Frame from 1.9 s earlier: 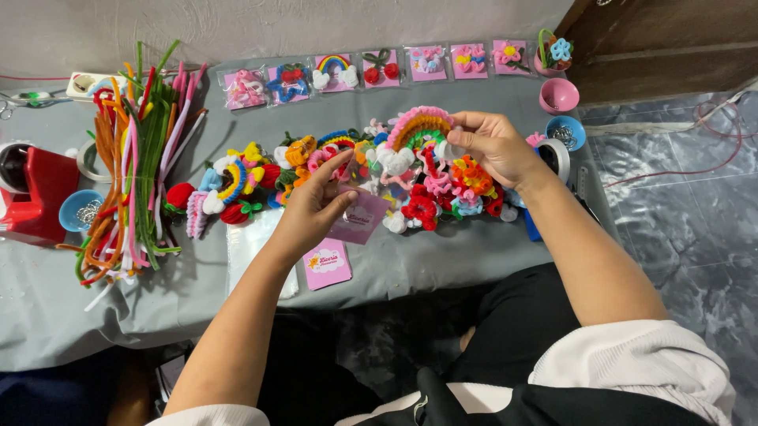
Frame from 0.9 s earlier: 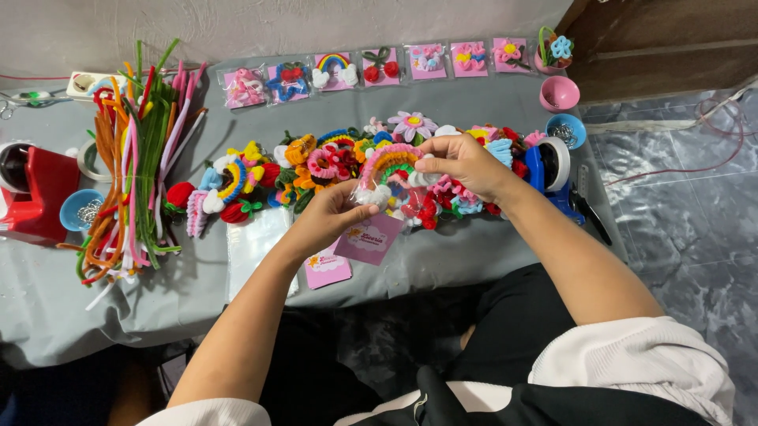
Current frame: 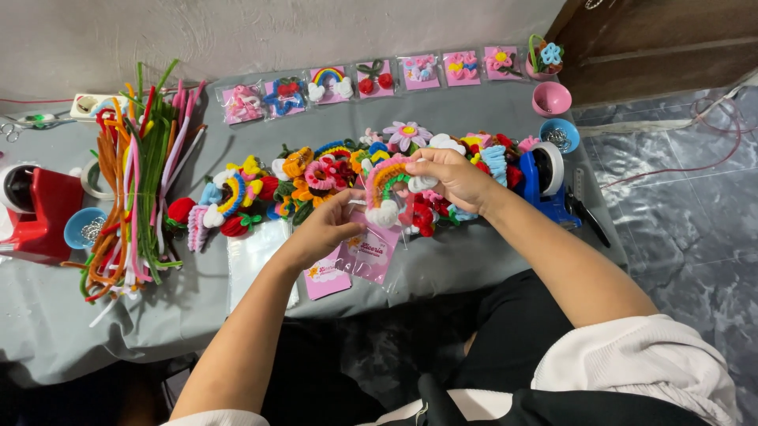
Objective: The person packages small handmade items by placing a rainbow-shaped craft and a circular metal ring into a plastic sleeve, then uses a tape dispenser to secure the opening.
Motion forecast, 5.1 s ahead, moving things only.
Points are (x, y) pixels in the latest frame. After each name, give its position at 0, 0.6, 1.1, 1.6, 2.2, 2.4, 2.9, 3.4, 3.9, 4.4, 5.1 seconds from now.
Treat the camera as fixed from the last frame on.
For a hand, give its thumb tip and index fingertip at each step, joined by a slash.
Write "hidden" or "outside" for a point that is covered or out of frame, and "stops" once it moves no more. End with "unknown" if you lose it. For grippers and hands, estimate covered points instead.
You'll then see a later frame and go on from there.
pink pipe-cleaner rainbow with white clouds: (393, 182) (382, 187) (378, 191) (381, 204) (391, 211) (383, 206) (378, 209) (383, 203) (398, 155) (401, 171) (386, 179)
clear plastic sleeve with pink card: (371, 245) (373, 247) (372, 246) (364, 254) (368, 256) (370, 255) (363, 254) (360, 253) (347, 185) stops
left hand: (372, 235)/(381, 200) (385, 221)/(385, 197) (384, 223)/(379, 212) (377, 234)/(374, 223) (384, 243)/(384, 230) (386, 240)/(386, 224) (380, 240)/(380, 216) (379, 231)/(378, 207) (332, 183)/(334, 170) (334, 184)/(339, 164) (330, 178)/(333, 163)
right hand: (411, 166)/(413, 168) (394, 168)/(392, 170) (390, 174)/(388, 163) (391, 200)/(396, 206) (396, 205)/(386, 200) (391, 197)/(385, 189) (387, 204)/(386, 199) (394, 197)/(394, 192) (414, 158)/(413, 143) (420, 170)/(410, 158) (405, 180)/(402, 174)

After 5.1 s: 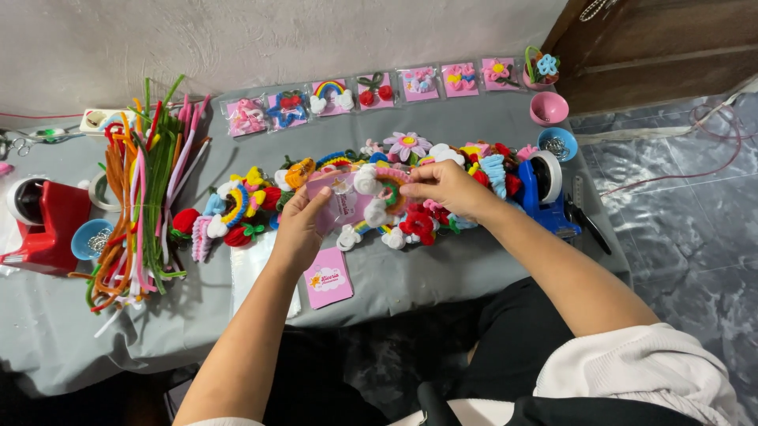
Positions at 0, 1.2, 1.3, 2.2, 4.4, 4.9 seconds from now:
pink pipe-cleaner rainbow with white clouds: (386, 189) (375, 198) (372, 196) (367, 206) (401, 235) (399, 234)
clear plastic sleeve with pink card: (346, 199) (356, 200) (356, 199) (360, 206) (405, 237) (404, 236)
left hand: (331, 188)/(334, 174) (322, 175)/(337, 195) (316, 180)/(332, 188) (356, 190)/(356, 183) unknown
right hand: (404, 189)/(402, 184) (398, 197)/(392, 176) (399, 192)/(390, 166) (400, 204)/(388, 187) (415, 222)/(414, 223) (414, 222)/(416, 222)

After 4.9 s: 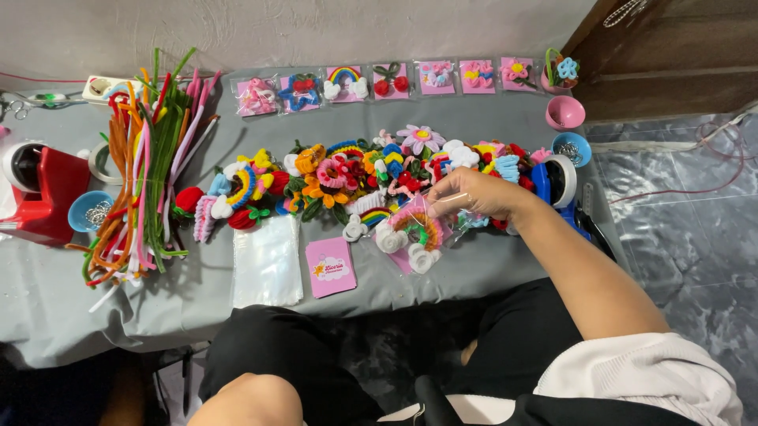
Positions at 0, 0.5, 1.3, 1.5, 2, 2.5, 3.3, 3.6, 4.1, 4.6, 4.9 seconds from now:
pink pipe-cleaner rainbow with white clouds: (412, 230) (409, 229) (388, 210) (392, 213) (392, 214) (378, 195) (387, 210) (386, 210) (395, 226) (406, 241) (407, 213)
clear plastic sleeve with pink card: (417, 232) (414, 231) (396, 208) (401, 209) (401, 211) (381, 191) (389, 208) (389, 207) (396, 223) (406, 237) (406, 215)
right hand: (428, 218)/(430, 219) (429, 214)/(429, 215) (426, 209)/(423, 205) (424, 196)/(420, 192) (417, 200)/(414, 195) (423, 182)/(418, 185) (423, 205)/(415, 195) (420, 200)/(414, 182) (426, 183)/(414, 188) (415, 235)/(420, 226) (420, 211)/(426, 205)

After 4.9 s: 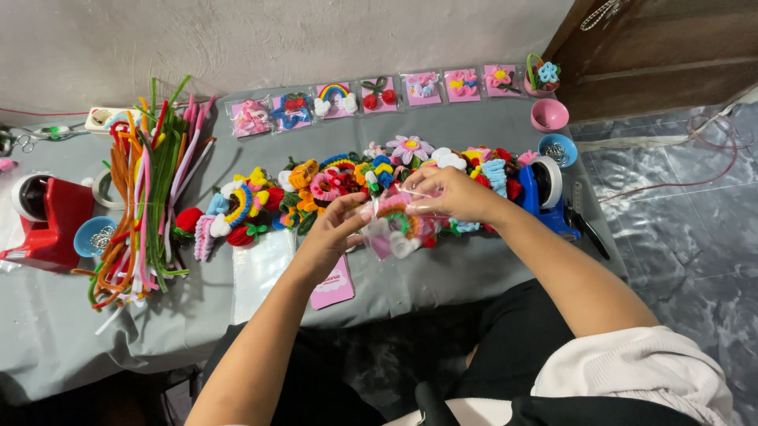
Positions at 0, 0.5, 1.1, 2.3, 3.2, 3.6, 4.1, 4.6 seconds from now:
clear plastic sleeve with pink card: (397, 224) (397, 208) (394, 217) (395, 216) (397, 213) (396, 208) (397, 219) (393, 216)
left hand: (373, 217)/(370, 201) (366, 223)/(373, 209) (368, 221)/(375, 206) (360, 219)/(367, 202) (364, 223)/(367, 196) (358, 221)/(364, 205) (356, 204)/(374, 203) (348, 200)/(371, 201)
right hand: (410, 218)/(415, 213) (415, 203)/(409, 186) (411, 234)/(402, 214) (409, 211)/(418, 207) (410, 211)/(420, 209) (417, 192)/(421, 197) (411, 210)/(407, 203) (416, 205)/(415, 200)

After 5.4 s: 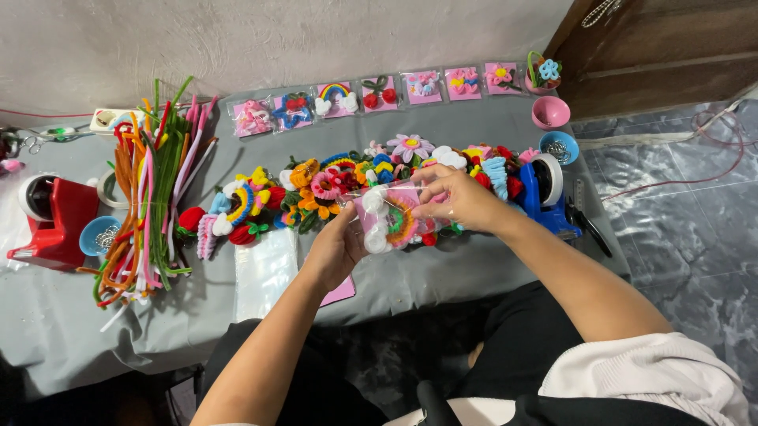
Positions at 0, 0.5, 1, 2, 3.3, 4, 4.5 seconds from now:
left hand: (354, 199)/(377, 200) (369, 203)/(373, 203) (365, 204)/(369, 203) (366, 206)/(373, 204) (363, 206)/(368, 207) (374, 214)/(377, 205) (371, 209)/(374, 206)
right hand: (414, 218)/(420, 213) (412, 204)/(421, 208) (417, 219)/(420, 214) (414, 230)/(414, 223) (422, 221)/(403, 185) (420, 210)/(422, 205) (415, 212)/(415, 213)

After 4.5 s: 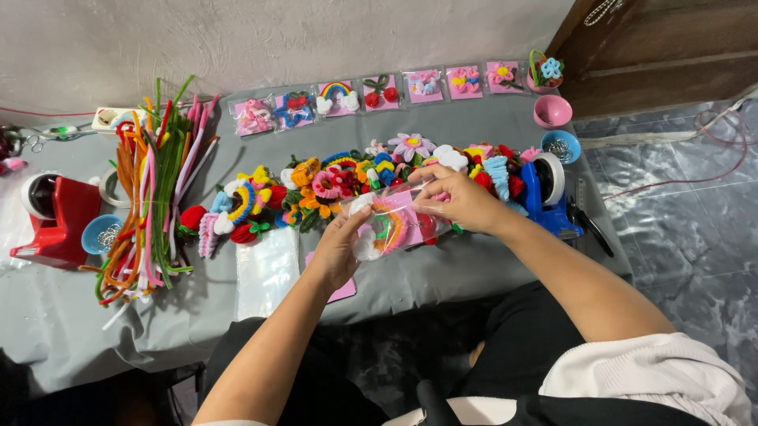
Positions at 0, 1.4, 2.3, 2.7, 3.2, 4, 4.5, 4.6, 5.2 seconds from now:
pink pipe-cleaner rainbow with white clouds: (383, 227) (385, 219) (387, 224) (385, 220) (382, 219) (395, 227) (381, 230) (381, 230) (360, 220)
clear plastic sleeve with pink card: (394, 221) (391, 212) (388, 216) (385, 212) (384, 213) (394, 225) (383, 227) (382, 228) (362, 219)
left hand: (371, 207)/(374, 204) (339, 190)/(372, 193) (365, 202)/(373, 195) (352, 197)/(359, 195) (347, 194)/(353, 194) (358, 199)/(353, 195) (354, 201)/(361, 197) (355, 201)/(362, 200) (332, 192)/(339, 192)
right hand: (415, 210)/(415, 211) (422, 201)/(419, 192) (421, 192)/(413, 157) (413, 185)/(410, 180) (415, 186)/(412, 176) (419, 190)/(415, 192) (413, 201)/(410, 206) (411, 205)/(410, 208) (482, 190)/(479, 194)

